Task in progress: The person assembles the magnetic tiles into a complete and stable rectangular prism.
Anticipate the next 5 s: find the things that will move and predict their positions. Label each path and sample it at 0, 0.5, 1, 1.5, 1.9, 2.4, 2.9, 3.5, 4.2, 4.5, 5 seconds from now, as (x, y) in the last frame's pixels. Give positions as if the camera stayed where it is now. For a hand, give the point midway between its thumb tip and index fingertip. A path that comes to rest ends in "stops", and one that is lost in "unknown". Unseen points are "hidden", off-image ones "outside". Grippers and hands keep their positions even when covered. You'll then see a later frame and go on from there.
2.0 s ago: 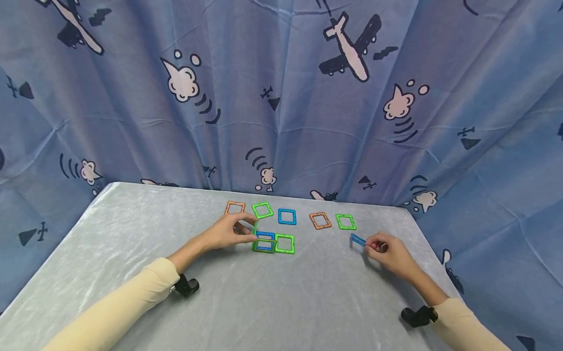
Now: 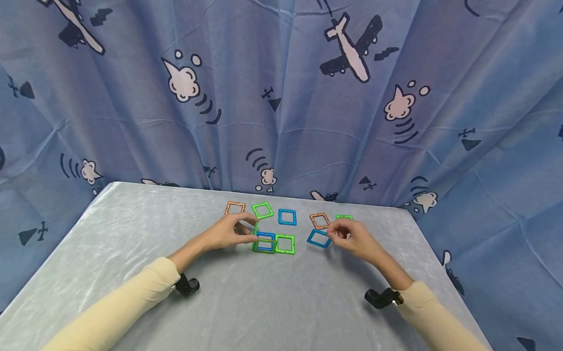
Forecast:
blue square magnetic tile: (319, 239) (306, 245) (291, 250) (286, 249) stops
right hand: (337, 235) (323, 239) (308, 244) (303, 244) (302, 244) (302, 244) (301, 244) (300, 244) (301, 244) (300, 244) (315, 233)

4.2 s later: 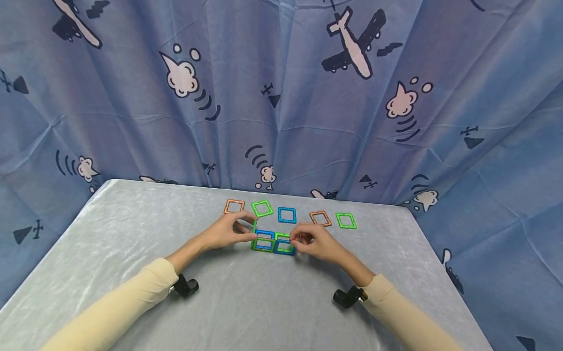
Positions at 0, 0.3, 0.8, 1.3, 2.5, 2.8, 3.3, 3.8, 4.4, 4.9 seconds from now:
blue square magnetic tile: (284, 248) (284, 248) (285, 248) (285, 248) (276, 258) (272, 261) (264, 264) (257, 264) (251, 263) (247, 263)
green and blue magnetic tile assembly: (269, 241) (269, 241) (269, 241) (269, 241) (267, 244) (266, 245) (263, 247) (261, 248) stops
right hand: (301, 242) (300, 242) (315, 232) (307, 238) (300, 255) (298, 259) (294, 266) (288, 271) (283, 274) (279, 274)

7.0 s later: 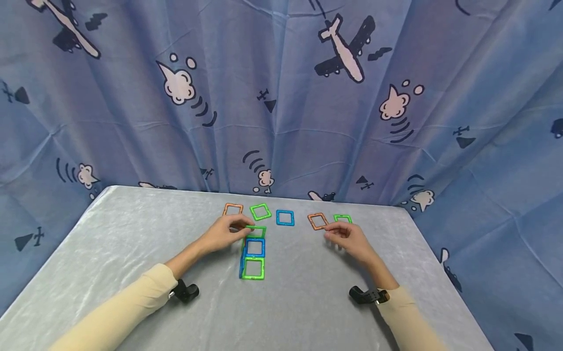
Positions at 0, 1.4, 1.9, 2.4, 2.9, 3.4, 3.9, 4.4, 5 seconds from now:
green square magnetic tile: (343, 220) (343, 220) (343, 221) (345, 222) (347, 222) (346, 223) (333, 226) (318, 234) (297, 242)
right hand: (334, 232) (355, 226) (355, 228) (355, 227) (359, 221) (360, 217) (348, 222) (332, 228) (313, 237)

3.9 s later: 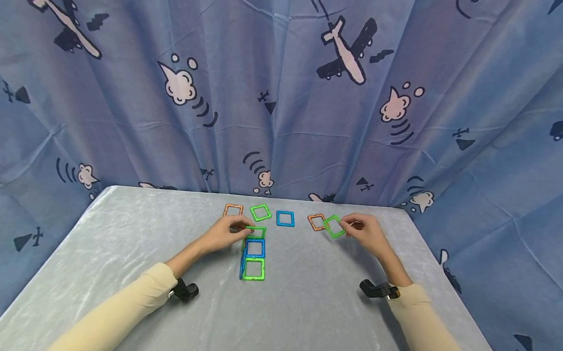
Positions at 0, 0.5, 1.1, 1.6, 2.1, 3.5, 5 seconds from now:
green square magnetic tile: (334, 227) (319, 235) (298, 243) (286, 243) (279, 244) (269, 243) (267, 242)
right hand: (349, 223) (333, 229) (313, 238) (300, 237) (293, 238) (278, 237) (276, 236)

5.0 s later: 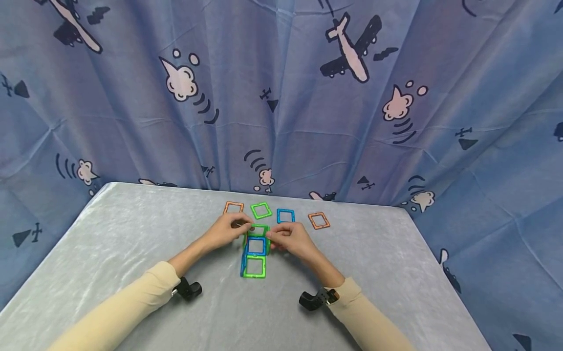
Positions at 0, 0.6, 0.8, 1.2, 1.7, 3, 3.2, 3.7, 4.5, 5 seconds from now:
orange and blue square magnetic tile: (318, 220) (318, 220) (318, 220) (318, 220) (318, 220) (318, 220) (319, 221) (321, 221) (304, 231) (296, 242)
right hand: (277, 234) (277, 234) (280, 232) (292, 230) (312, 225) (329, 228) (328, 228) (327, 227) (316, 236) (309, 243)

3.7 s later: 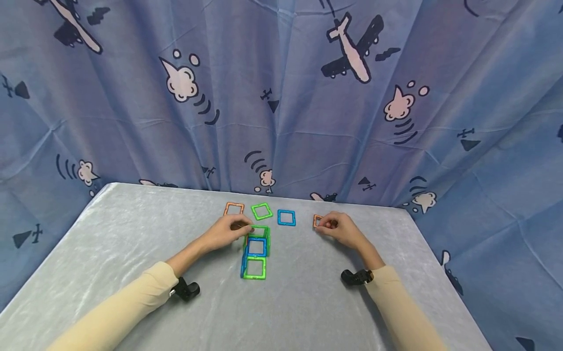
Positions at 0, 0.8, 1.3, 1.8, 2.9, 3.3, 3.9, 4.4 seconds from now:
orange and blue square magnetic tile: (322, 222) (305, 232) (297, 244) (294, 255) (282, 266) (279, 263) (275, 264) (271, 262)
right hand: (328, 228) (317, 237) (310, 244) (307, 245) (295, 257) (293, 256) (288, 256) (281, 255)

